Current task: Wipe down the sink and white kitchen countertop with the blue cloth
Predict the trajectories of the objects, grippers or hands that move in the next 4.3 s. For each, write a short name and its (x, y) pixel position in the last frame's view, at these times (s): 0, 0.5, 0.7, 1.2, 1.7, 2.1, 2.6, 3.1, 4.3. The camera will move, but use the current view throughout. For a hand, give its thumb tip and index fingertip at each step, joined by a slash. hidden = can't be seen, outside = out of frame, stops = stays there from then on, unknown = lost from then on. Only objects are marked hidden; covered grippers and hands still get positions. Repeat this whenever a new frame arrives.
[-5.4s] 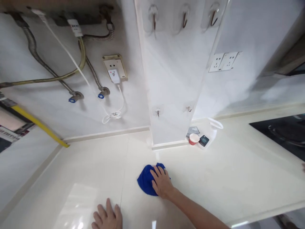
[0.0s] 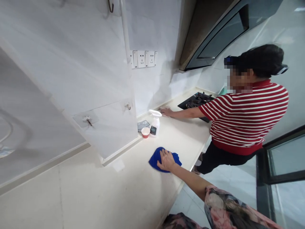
blue cloth: (163, 160) (167, 157) (159, 167) (126, 209) (127, 212) outside outside outside (117, 226)
right hand: (157, 162)/(160, 152) (164, 156)/(166, 149) (154, 167)/(157, 157) (138, 187)/(132, 179) (135, 199)/(133, 184) (113, 223)/(104, 215) (118, 181)/(103, 184) (154, 210)/(148, 208) (151, 174)/(154, 178)

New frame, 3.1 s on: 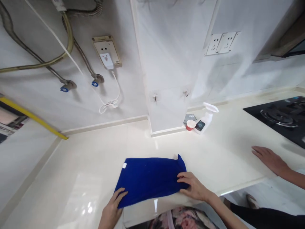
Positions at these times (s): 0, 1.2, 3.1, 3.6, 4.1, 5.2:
blue cloth: (152, 180) (152, 175) (135, 177) (139, 168) (151, 158) (176, 157)
left hand: (117, 206)/(127, 192) (148, 166)/(148, 157) (124, 192)/(121, 184) unknown
right hand: (181, 186)/(176, 181) (186, 159)/(187, 164) (155, 193)/(149, 192) (151, 191)/(145, 183) (176, 150)/(170, 146) (183, 158)/(181, 148)

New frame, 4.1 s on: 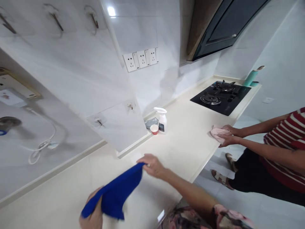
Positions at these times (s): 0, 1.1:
blue cloth: (116, 193) (151, 172)
left hand: (102, 192)/(104, 188) (144, 174)/(142, 166)
right hand: (143, 167)/(136, 166) (157, 169)/(153, 159)

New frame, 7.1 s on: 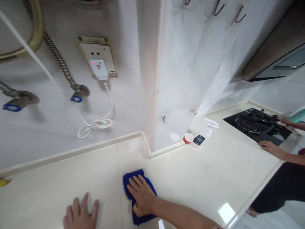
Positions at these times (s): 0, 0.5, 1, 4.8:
blue cloth: (140, 196) (138, 165) (137, 155) (228, 184)
right hand: (134, 210)/(128, 187) (132, 168)/(132, 153) (131, 158)/(132, 146) (235, 173)/(236, 165)

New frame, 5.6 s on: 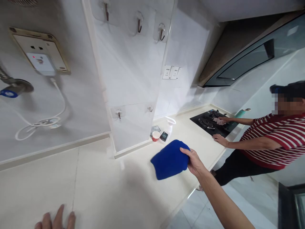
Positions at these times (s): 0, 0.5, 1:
blue cloth: (171, 160) (162, 174) (154, 176)
right hand: (179, 149)/(178, 151) (175, 169)/(176, 169) (157, 169)/(156, 161)

